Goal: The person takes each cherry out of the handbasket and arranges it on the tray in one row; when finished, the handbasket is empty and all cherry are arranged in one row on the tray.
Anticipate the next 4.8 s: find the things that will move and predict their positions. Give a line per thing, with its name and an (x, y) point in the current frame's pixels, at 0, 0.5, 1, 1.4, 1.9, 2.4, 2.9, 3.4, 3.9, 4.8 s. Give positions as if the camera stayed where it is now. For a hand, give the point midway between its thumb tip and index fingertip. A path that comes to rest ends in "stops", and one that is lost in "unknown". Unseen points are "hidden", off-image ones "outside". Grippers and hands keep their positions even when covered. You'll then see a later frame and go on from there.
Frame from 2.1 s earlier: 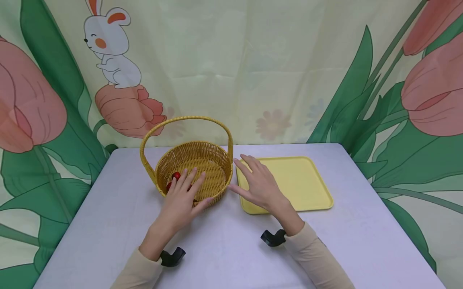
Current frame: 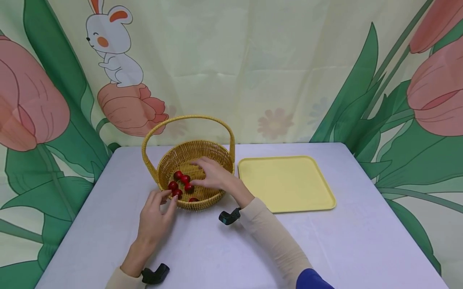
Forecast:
red cherry: (190, 189) (190, 189) (189, 189) (190, 188) (197, 182) (215, 173) (233, 171) (244, 168) stops
right hand: (191, 173) (187, 184) (189, 191) (192, 190) (198, 184) (216, 175) (234, 173) (246, 169) stops

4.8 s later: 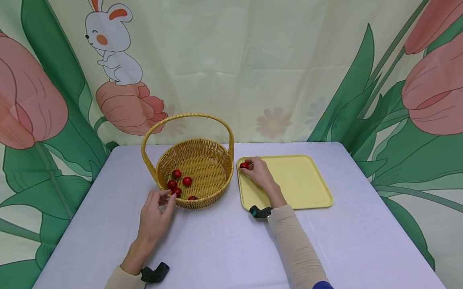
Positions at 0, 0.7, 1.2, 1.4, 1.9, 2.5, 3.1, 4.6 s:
right hand: (245, 166) (248, 158) (243, 152) (239, 152) (218, 158) (198, 163) (189, 172) (193, 179)

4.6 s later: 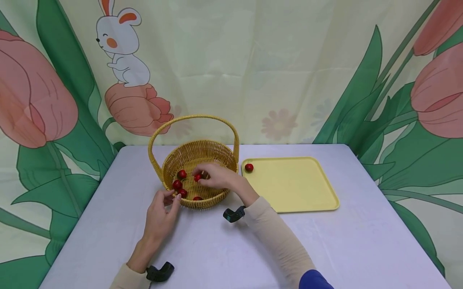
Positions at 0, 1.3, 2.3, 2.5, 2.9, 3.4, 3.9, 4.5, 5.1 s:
red cherry: (198, 178) (241, 159) (256, 163) (258, 165) stops
right hand: (198, 179) (243, 162) (258, 163) (260, 165) (260, 166) (261, 164) (261, 158) (255, 152) (234, 156)

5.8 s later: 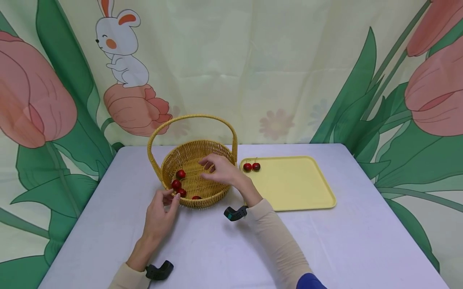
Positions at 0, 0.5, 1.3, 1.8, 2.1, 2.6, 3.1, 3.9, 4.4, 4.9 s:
red cherry: (197, 198) (197, 198) (195, 195) (195, 186) (199, 180) (206, 175) (222, 170) (248, 160) (259, 158) (264, 162)
right hand: (201, 170) (193, 185) (196, 198) (197, 189) (199, 182) (204, 179) (221, 175) (248, 162) (260, 160) (266, 163)

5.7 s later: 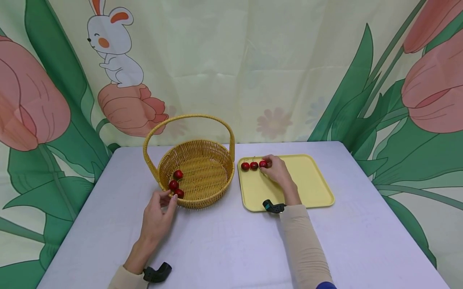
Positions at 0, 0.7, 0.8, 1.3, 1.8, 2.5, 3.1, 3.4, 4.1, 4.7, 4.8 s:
red cherry: (180, 194) (180, 194) (180, 194) (180, 194) (180, 194) (180, 194) (180, 194) (180, 194) (180, 192) (187, 185) (189, 183)
right hand: (265, 164) (265, 157) (264, 155) (257, 151) (238, 154) (196, 170) (179, 182) (177, 190) (179, 197) (187, 187) (190, 184)

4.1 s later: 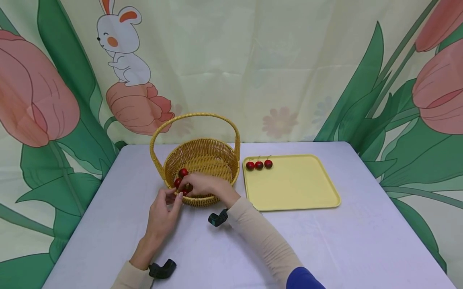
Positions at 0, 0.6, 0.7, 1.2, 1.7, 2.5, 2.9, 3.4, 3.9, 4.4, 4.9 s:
red cherry: (185, 190) (192, 183) (194, 181) (211, 171) (232, 165) (265, 153) (274, 155) (277, 161) stops
right hand: (185, 195) (192, 185) (195, 182) (212, 174) (231, 169) (265, 154) (275, 154) (280, 159) (280, 162) (281, 160) (279, 151)

